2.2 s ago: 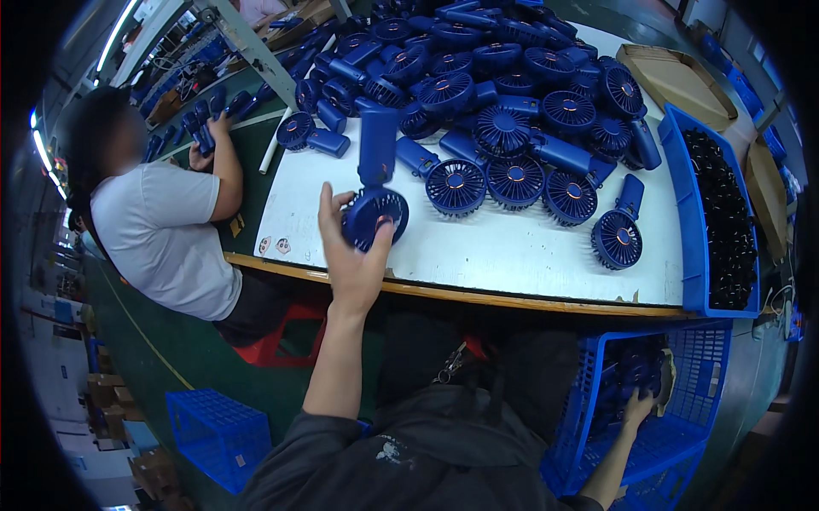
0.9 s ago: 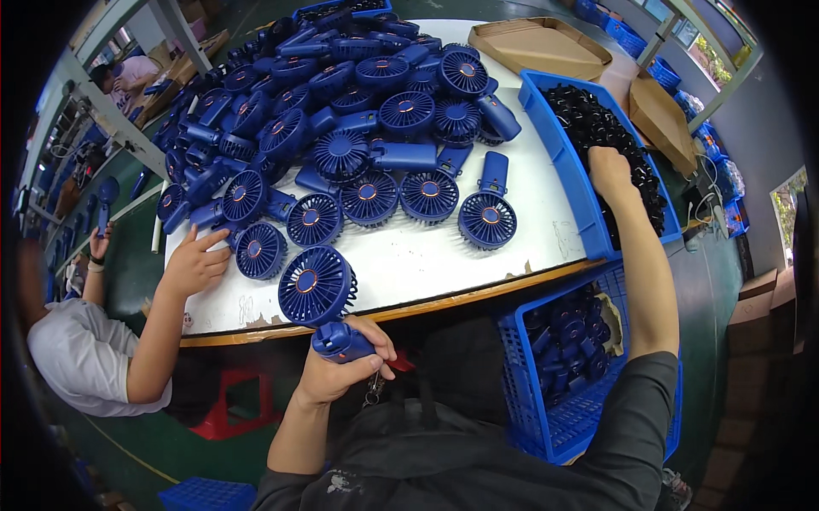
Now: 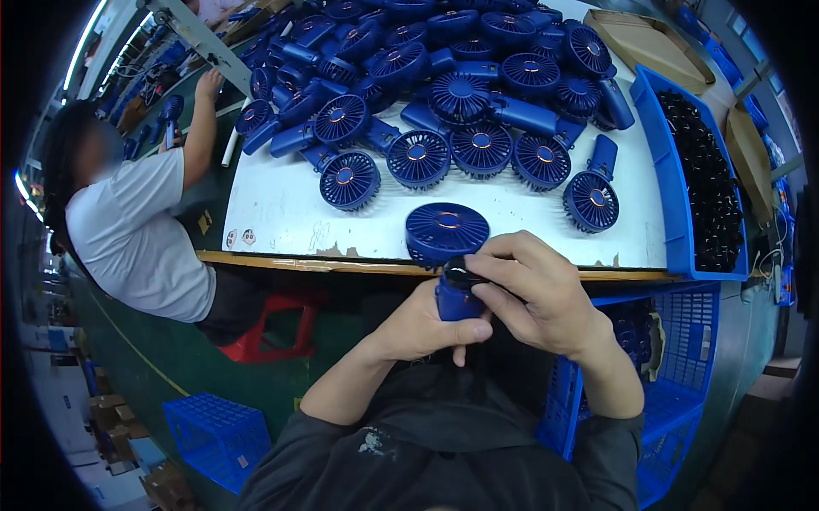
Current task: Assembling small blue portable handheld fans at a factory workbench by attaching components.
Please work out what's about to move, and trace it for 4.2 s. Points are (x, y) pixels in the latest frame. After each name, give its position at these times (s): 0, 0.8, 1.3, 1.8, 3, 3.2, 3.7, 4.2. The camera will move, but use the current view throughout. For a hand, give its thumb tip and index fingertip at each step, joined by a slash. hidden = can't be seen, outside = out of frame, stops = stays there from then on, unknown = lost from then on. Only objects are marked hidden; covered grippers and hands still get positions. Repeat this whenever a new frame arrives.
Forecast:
blue handheld fan: (452, 252) (590, 306) (645, 335) (634, 335) (576, 312) (562, 306) (553, 310) (540, 303)
small black plastic cover: (461, 272) (588, 329) (632, 349) (622, 352) (565, 349) (555, 346) (546, 341) (537, 329)
left hand: (486, 326)/(493, 311) (454, 234)/(431, 162) (346, 193)/(322, 155) (354, 195)/(333, 154) (517, 386)/(543, 339) (524, 392)/(556, 346) (513, 382)/(542, 353) (503, 377)/(526, 341)
right hand: (486, 289)/(478, 259) (546, 341)/(556, 298) (613, 361)/(618, 319) (598, 361)/(608, 323) (536, 347)/(549, 319) (524, 346)/(534, 318) (514, 359)/(517, 325) (511, 356)/(507, 328)

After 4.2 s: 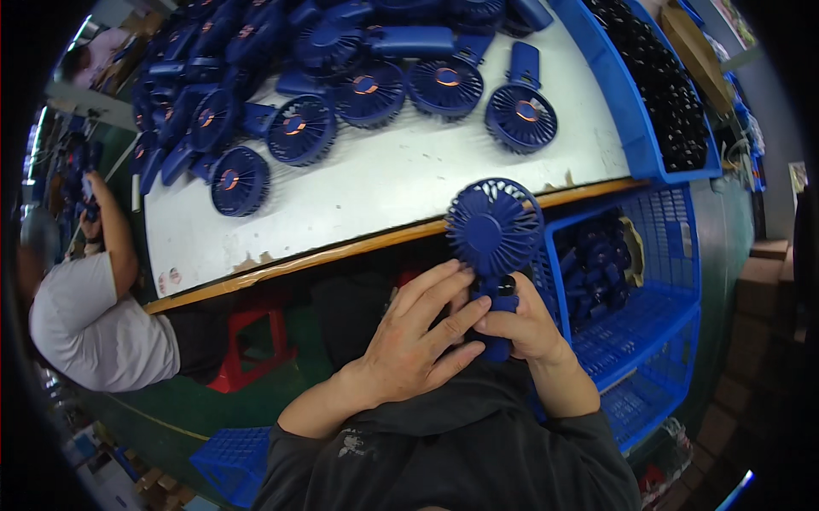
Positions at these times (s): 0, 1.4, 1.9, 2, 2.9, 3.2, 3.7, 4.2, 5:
blue handheld fan: (495, 253) (468, 217) (431, 242) (423, 249) (385, 238) (390, 243) (391, 244) (400, 246) (440, 324)
small screwdriver: hidden (315, 222) (461, 225) (487, 227) (417, 300) (417, 296) (417, 299) (417, 300) (450, 273)
small black plastic cover: (499, 285) hidden (449, 284) (443, 282) (390, 265) (395, 271) (396, 277) (399, 276) hidden
left hand: (475, 346)/(489, 304) (311, 284)/(316, 258) (445, 317)/(441, 273) (441, 314)/(434, 278) (357, 265)/(411, 246) (368, 270)/(420, 257) (366, 276)/(416, 258) (381, 281)/(415, 265) (427, 294)/(425, 289)
right hand: (477, 323)/(464, 292) (453, 281)/(406, 232) (419, 302)/(404, 258) (420, 297)/(417, 251) (441, 318)/(430, 300) (438, 312)/(425, 293) (439, 318)/(430, 300) (433, 315)/(425, 306) (429, 294)/(436, 285)

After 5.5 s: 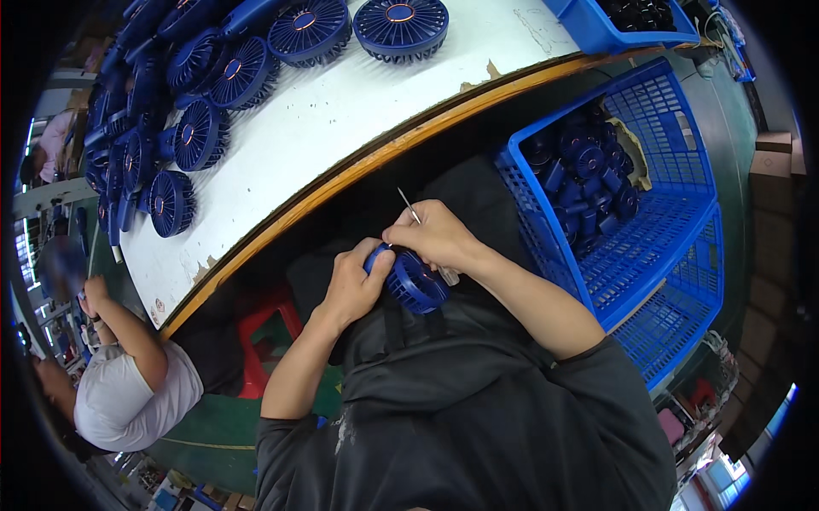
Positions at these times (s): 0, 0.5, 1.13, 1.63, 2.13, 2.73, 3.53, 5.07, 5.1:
blue handheld fan: (408, 277) (344, 288) (174, 253) (38, 189) (50, 207) (263, 246) (204, 236) (269, 219) (271, 217)
small screwdriver: (425, 233) (288, 228) (111, 230) hidden hidden hidden hidden hidden hidden
small black plastic cover: hidden hidden hidden hidden hidden hidden (339, 175) (287, 240) (290, 239)
left hand: (392, 254)/(384, 251) (302, 270)/(329, 269) (134, 254)/(145, 228) unknown
right hand: (388, 234)/(402, 242) (370, 176)/(367, 190) (346, 205)/(329, 198) (464, 184)/(455, 182) outside outside (345, 168)/(326, 148) (313, 275)/(256, 221) (318, 278)/(261, 217)

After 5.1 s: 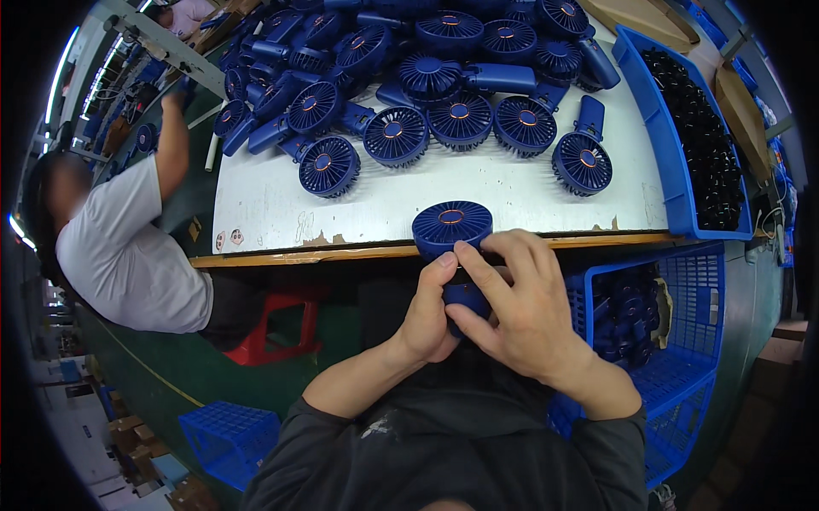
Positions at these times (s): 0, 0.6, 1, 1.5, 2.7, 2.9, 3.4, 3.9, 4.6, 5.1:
blue handheld fan: (456, 249) (634, 300) (630, 306) hidden hidden hidden hidden hidden hidden hidden
blue handheld fan: (261, 109) (261, 109) (265, 113) (288, 119) (437, 215) (429, 220) (422, 212) (429, 227) (636, 281) (627, 307)
small black plastic cover: hidden hidden hidden hidden hidden hidden (501, 235) (441, 240) hidden hidden
left hand: (447, 253)/(496, 248) (266, 137)/(238, 117) (265, 130)/(254, 102) (308, 147)/(269, 123) (466, 312)/(480, 281) (470, 302)/(480, 277) (492, 255)/(481, 226) (475, 288)/(485, 275) (366, 134)/(333, 71) (318, 164)/(291, 116)
right hand: (467, 309)/(467, 249) (626, 315)/(642, 311) (627, 319)/(635, 312) (429, 286)/(434, 239) (689, 132)/(695, 128) (694, 126)/(691, 125) (518, 241)/(509, 223) (465, 258)/(453, 223) (591, 298)/(609, 269) (632, 316)/(640, 309)

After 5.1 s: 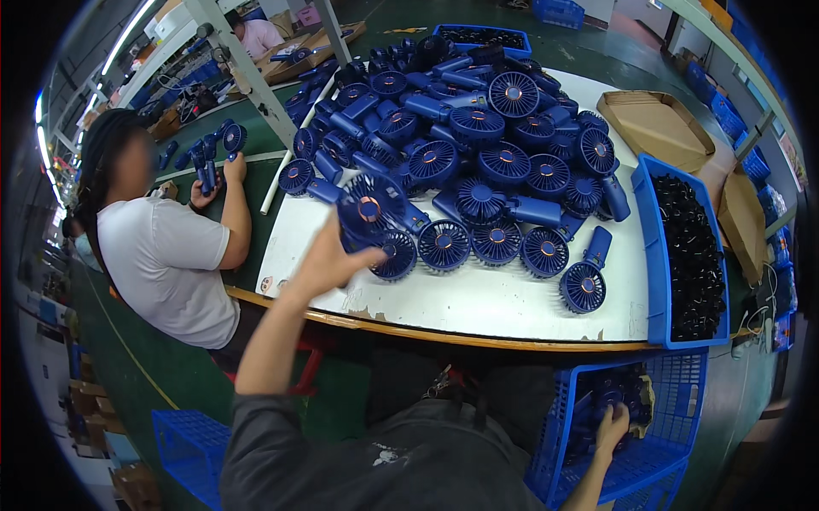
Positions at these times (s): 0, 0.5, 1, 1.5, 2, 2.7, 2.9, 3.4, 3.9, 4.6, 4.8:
blue handheld fan: (369, 212) (484, 326) (463, 312) (461, 294) (455, 302) (453, 309) (512, 321) (620, 401) hidden hidden hidden
blue handheld fan: (390, 254) (390, 254) (390, 254) (390, 254) (390, 254) (390, 254) (390, 254) (389, 247) (471, 317) (488, 313) (462, 302)
small black plastic cover: hidden hidden hidden (641, 267) (495, 338) hidden hidden hidden hidden hidden hidden
left hand: (382, 254)/(365, 204) (466, 310)/(506, 320) (477, 387)/(483, 370) (501, 341)/(505, 319) (483, 348)/(490, 329) (446, 308)/(482, 319) (512, 355)/(496, 289) (370, 250)/(389, 230) (487, 344)/(477, 294) (490, 377)/(517, 346) (486, 372)/(498, 342)
right hand: (610, 408)/(619, 403) (458, 378)/(479, 357) (683, 255)/(685, 254) (648, 265)/(650, 249) (503, 364)/(492, 342) (463, 358)/(462, 313) (471, 359)/(485, 327) (614, 416)/(627, 411) (586, 379)/(591, 369) (667, 241)/(670, 230) (685, 263)/(683, 259)

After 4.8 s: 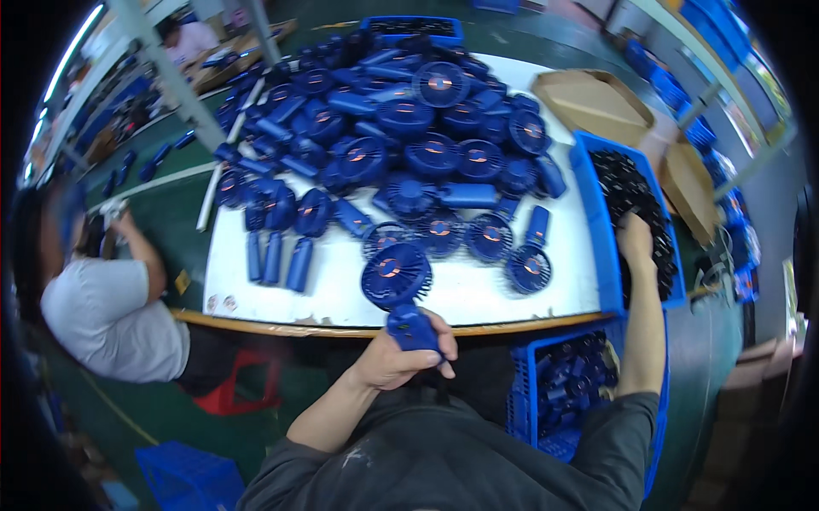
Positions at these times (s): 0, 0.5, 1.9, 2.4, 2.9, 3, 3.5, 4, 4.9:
blue handheld fan: (402, 295) (410, 289) (529, 332) (574, 373) hidden hidden hidden hidden hidden
blue handheld fan: (255, 227) (255, 227) (255, 227) (244, 225) (415, 332) (415, 326) (407, 292) (395, 293) (394, 302)
left hand: (436, 361)/(443, 330) (450, 326)/(439, 306) (432, 321)/(408, 243) (257, 236)/(226, 222) (416, 321)/(400, 289) (398, 299)/(421, 302) (428, 358)/(437, 327) (450, 331)/(440, 311) (420, 348)/(435, 340)
right hand: (627, 228)/(625, 224) (460, 318)/(450, 302) (495, 366)/(500, 329) (573, 391)/(581, 384) (406, 371)/(417, 350) (398, 374)/(413, 354) (626, 232)/(628, 226) (529, 270)/(523, 258) (419, 327)/(407, 303)

